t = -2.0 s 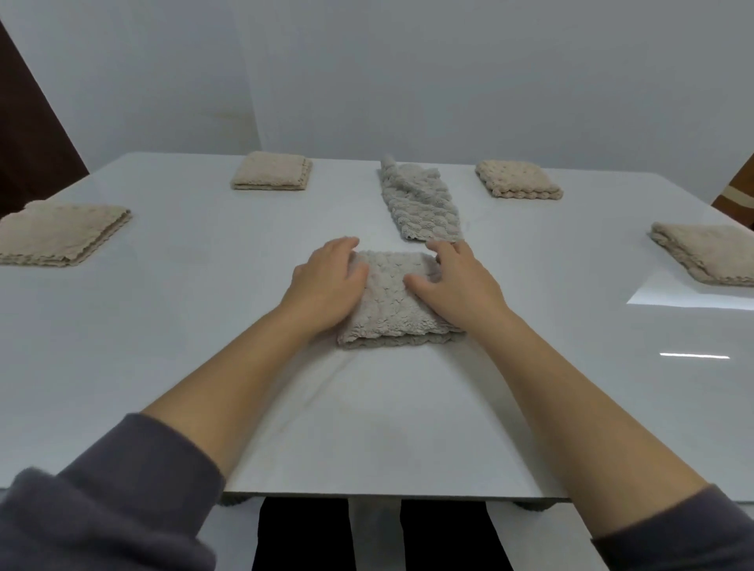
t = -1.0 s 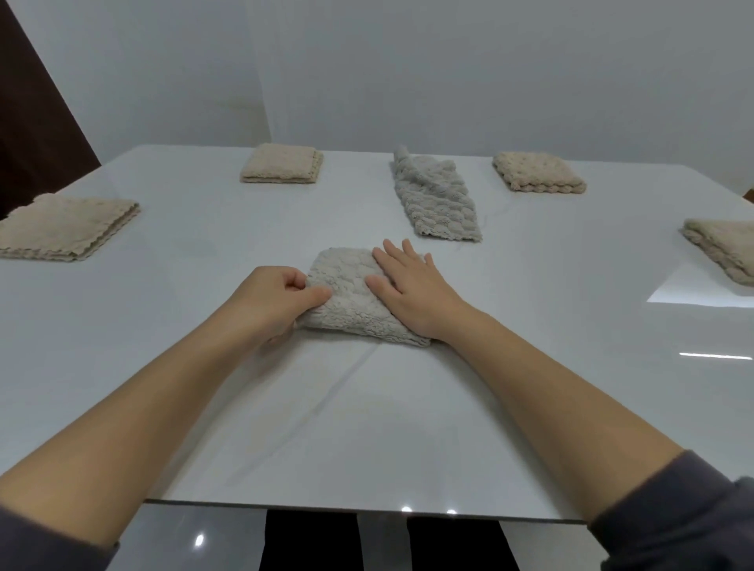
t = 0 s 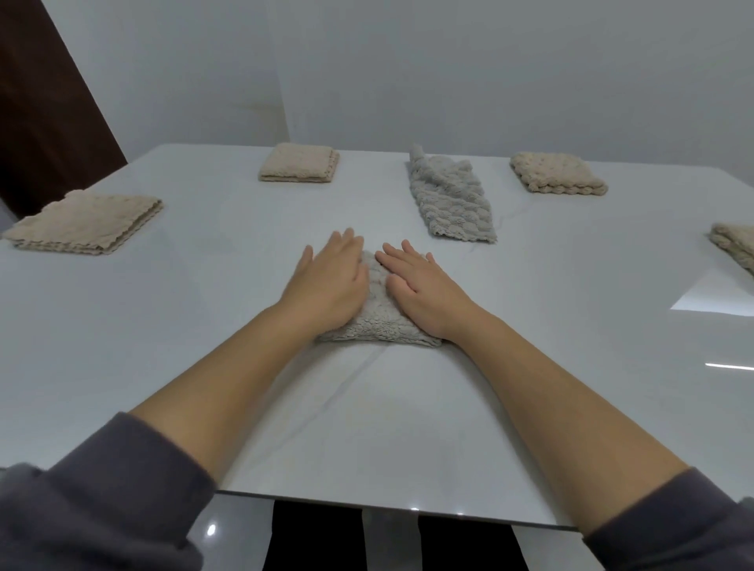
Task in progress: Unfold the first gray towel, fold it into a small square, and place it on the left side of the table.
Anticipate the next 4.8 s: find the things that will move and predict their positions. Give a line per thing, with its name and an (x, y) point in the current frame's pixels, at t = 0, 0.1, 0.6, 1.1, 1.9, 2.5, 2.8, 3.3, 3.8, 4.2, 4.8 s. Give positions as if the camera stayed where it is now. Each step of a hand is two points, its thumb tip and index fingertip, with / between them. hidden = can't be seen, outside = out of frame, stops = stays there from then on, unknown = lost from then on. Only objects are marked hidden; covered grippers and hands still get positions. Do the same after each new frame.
gray textured towel: (375, 299) (378, 299) (367, 284) (369, 293) (368, 295) (373, 296) (372, 299) (377, 318) (370, 293) (375, 281) (380, 302)
left hand: (360, 260)/(357, 233) (364, 270)/(359, 243) (337, 264)/(325, 252) (348, 265)/(346, 242) (353, 265)/(351, 245) (351, 265)/(348, 246) (343, 268)/(325, 279) (389, 271)/(387, 269) (352, 260)/(331, 239) (339, 232)/(334, 236) (335, 231)/(333, 257)
right hand: (390, 272)/(378, 249) (401, 270)/(382, 247) (434, 263)/(418, 259) (391, 296)/(414, 308) (391, 319)/(409, 311) (413, 314)/(441, 320) (429, 306)/(438, 314) (422, 268)/(440, 280) (415, 256)/(409, 241) (429, 221)/(413, 228) (430, 237)/(428, 266)

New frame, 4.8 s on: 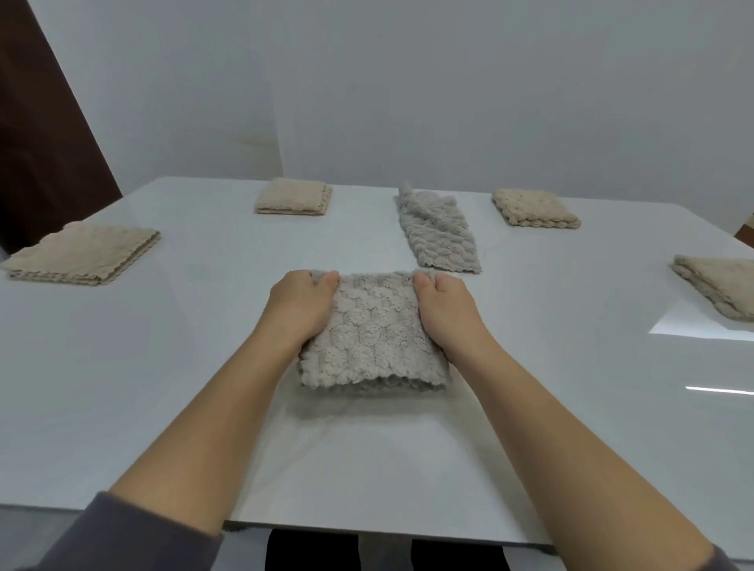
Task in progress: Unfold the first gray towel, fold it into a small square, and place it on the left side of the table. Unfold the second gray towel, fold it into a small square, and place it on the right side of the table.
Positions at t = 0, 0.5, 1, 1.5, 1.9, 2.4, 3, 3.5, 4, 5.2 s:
gray textured towel: (373, 331) (374, 325) (368, 322) (374, 321) (375, 323) (377, 325) (361, 366) (349, 380) (277, 377) (173, 401)
left hand: (332, 263)/(328, 287) (334, 269)/(317, 280) (337, 296)/(323, 319) (335, 305)/(312, 318) (351, 293)/(357, 256) (369, 307)/(362, 278) (317, 329)/(290, 337) (347, 326)/(332, 327) (249, 312)/(228, 342) (172, 352)/(178, 315)
right hand: (420, 270)/(418, 296) (418, 278)/(424, 280) (368, 301)/(377, 273) (371, 302)/(384, 274) (394, 293)/(398, 267) (390, 308)/(397, 279) (407, 305)/(408, 282) (405, 317)/(406, 291) (326, 339)/(332, 299) (197, 382)/(221, 328)

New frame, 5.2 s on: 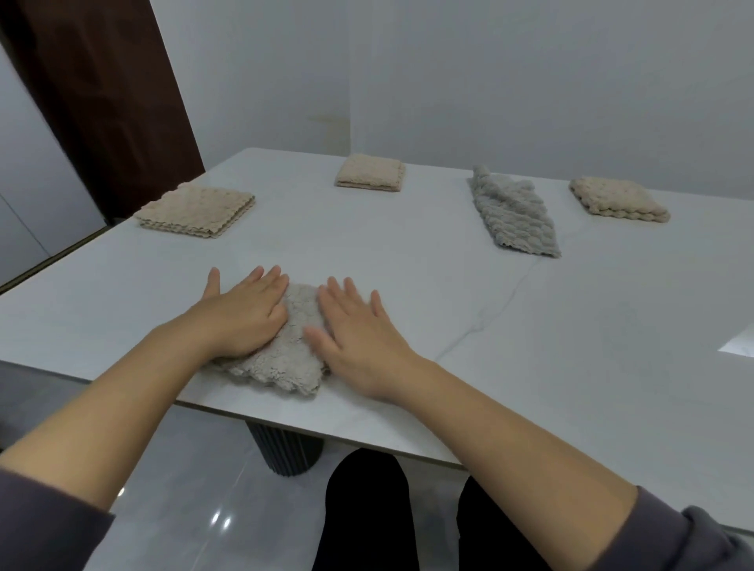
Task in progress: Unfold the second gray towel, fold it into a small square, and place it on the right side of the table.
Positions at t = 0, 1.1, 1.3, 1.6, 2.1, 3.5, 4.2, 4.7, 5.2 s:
gray textured towel: (283, 338) (257, 322) stops
gray textured towel: (514, 214) (516, 221) (512, 222) (509, 223) (503, 235) (475, 282) (472, 307) (476, 292) (483, 278)
left hand: (282, 297)/(283, 268) (485, 266)/(487, 245) (490, 263)/(487, 246) (469, 237)/(476, 237) (506, 258)/(495, 244) (430, 161)/(425, 169) (472, 247)/(453, 226) (475, 267)/(457, 243) (495, 321)/(482, 316)
right hand: (309, 323)/(324, 280) (529, 254)/(521, 253) (514, 253)/(509, 256) (512, 254)/(514, 255) (555, 240)/(547, 240) (630, 157)/(625, 178) (490, 253)/(503, 233) (532, 269)/(530, 256) (514, 339)/(513, 314)

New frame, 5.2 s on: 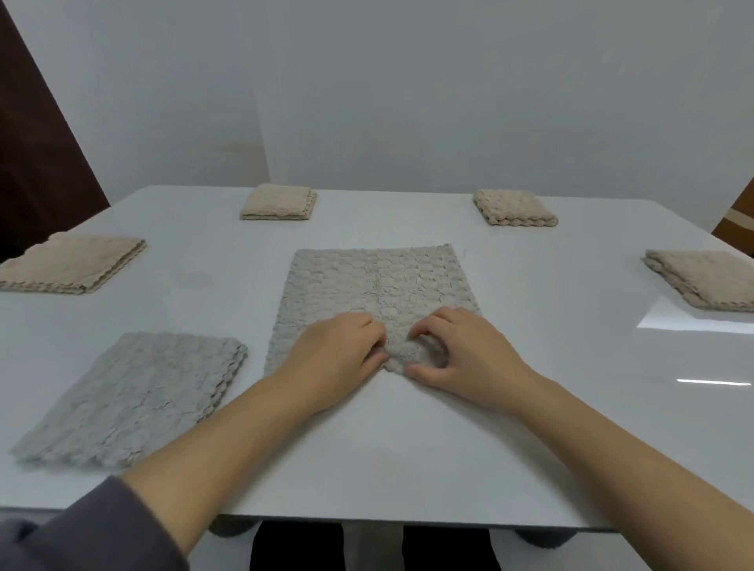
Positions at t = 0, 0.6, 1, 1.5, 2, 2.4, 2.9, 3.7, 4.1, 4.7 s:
gray textured towel: (377, 305) (376, 312) (376, 312) (376, 312) (376, 312) (376, 312) (376, 312) (375, 312) (374, 305) (387, 323)
left hand: (389, 349)/(377, 345) (253, 335)/(232, 300) (220, 336)/(198, 303) (359, 271)/(356, 251) (326, 266)/(316, 248) (344, 273)/(333, 253) (324, 312)/(309, 283) (373, 374)/(362, 355) (276, 350)/(295, 331) (293, 286)/(270, 317)
right hand: (403, 367)/(409, 338) (368, 322)/(367, 307) (349, 335)/(353, 301) (392, 271)/(394, 248) (407, 264)/(416, 248) (403, 276)/(407, 256) (429, 309)/(435, 283) (421, 354)/(404, 334) (477, 342)/(450, 326) (482, 291)/(502, 316)

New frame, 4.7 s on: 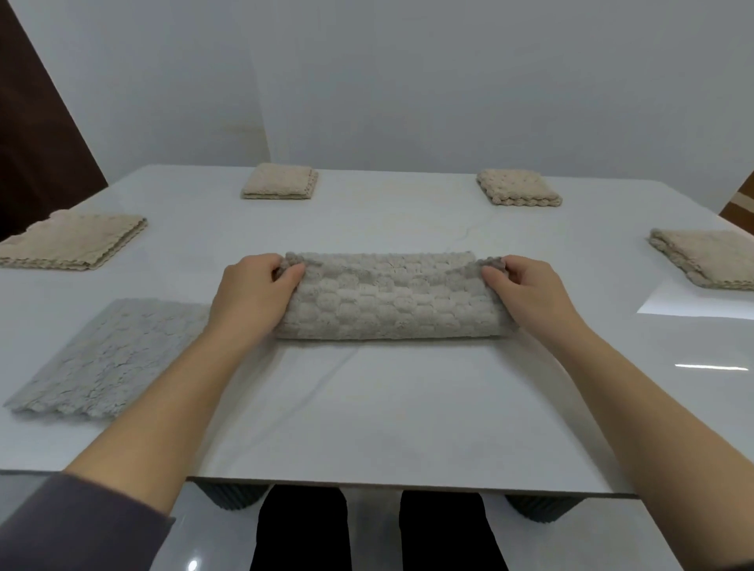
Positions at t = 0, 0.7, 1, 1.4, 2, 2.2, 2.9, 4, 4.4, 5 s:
gray textured towel: (390, 298) (390, 292) (390, 293) (388, 291) (389, 280) (393, 276) (393, 271) (394, 292) stops
left hand: (296, 261)/(274, 291) (305, 253)/(299, 249) (306, 257)/(308, 252) (313, 254)/(315, 239) (310, 232)/(300, 247) (311, 228)/(297, 249) (304, 228)/(305, 231) (436, 278)/(426, 251) (337, 270)/(325, 246) (331, 271)/(324, 246)
right hand: (485, 267)/(505, 291) (460, 252)/(469, 258) (457, 263)/(466, 264) (456, 269)/(465, 265) (463, 251)/(472, 251) (469, 241)/(484, 221) (481, 227)/(490, 233) (463, 253)/(478, 240) (464, 254)/(480, 241) (364, 274)/(373, 248)

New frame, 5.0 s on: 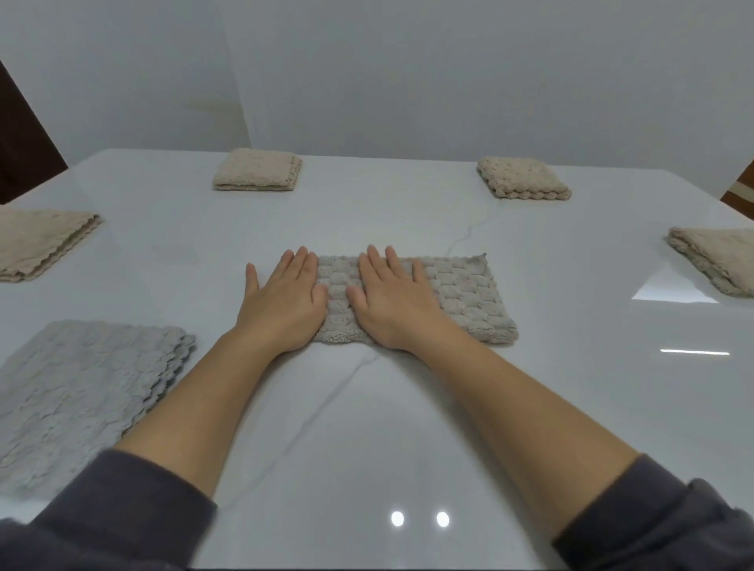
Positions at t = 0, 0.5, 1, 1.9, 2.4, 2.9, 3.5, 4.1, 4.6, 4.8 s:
gray textured towel: (383, 299) (383, 299) (383, 299) (383, 299) (383, 299) (383, 299) (383, 299) (377, 343) (381, 340) (365, 329)
left hand: (316, 281)/(308, 249) (316, 281)/(307, 250) (318, 281)/(308, 250) (400, 242)/(403, 204) (356, 267)/(358, 251) (304, 251)/(293, 226) (336, 268)/(318, 243) (309, 299)/(293, 296) (289, 294)/(276, 307) (254, 268)/(232, 269)
right hand: (354, 284)/(364, 252) (428, 279)/(447, 247) (350, 256)/(352, 234) (462, 270)/(459, 274) (462, 270)/(462, 271) (450, 251)/(452, 222) (432, 277)/(446, 250) (423, 303)/(432, 262) (375, 328)/(381, 285) (348, 320)/(363, 281)

